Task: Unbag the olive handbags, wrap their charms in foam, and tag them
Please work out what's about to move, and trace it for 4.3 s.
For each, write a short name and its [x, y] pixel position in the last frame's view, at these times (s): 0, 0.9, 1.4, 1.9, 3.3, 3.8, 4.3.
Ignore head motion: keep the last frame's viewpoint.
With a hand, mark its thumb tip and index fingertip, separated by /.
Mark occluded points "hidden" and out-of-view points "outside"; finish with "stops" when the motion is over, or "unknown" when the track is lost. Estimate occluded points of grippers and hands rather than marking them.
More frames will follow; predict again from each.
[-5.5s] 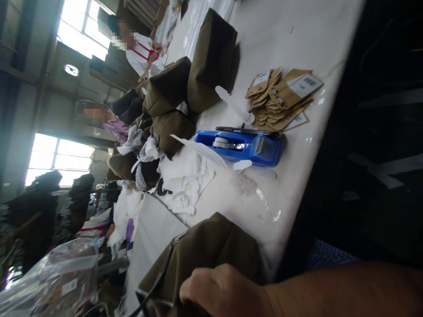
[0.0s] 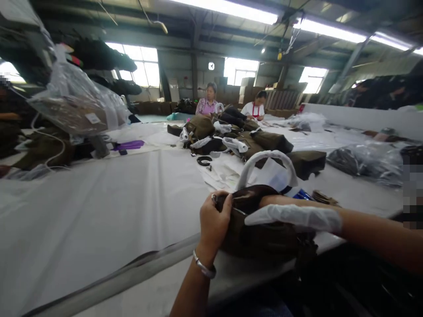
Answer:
olive handbag with white-wrapped handles: [264, 227] [278, 255] [278, 255] [278, 255] [278, 255] [278, 255] [326, 279]
large white paper sheet: [106, 213] [115, 215] [111, 230] [125, 271] [150, 244] [218, 198] hidden
left hand: [229, 198]/[228, 195] [191, 220]/[185, 221] [162, 247]/[163, 251] [62, 260]/[56, 256] [105, 264]/[114, 264] [147, 269]/[175, 241] [331, 236]/[326, 238]

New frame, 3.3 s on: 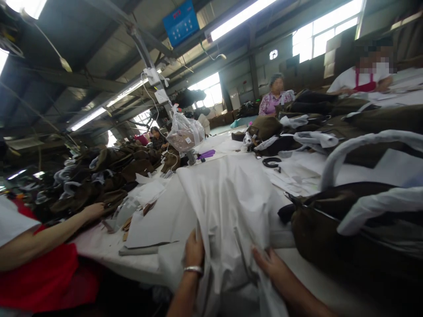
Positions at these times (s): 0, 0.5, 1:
large white paper sheet: [226, 225] [269, 184] hidden
left hand: [202, 227]/[206, 231] [226, 223]/[242, 217] outside
right hand: [253, 247]/[249, 243] [347, 300]/[322, 253] unknown

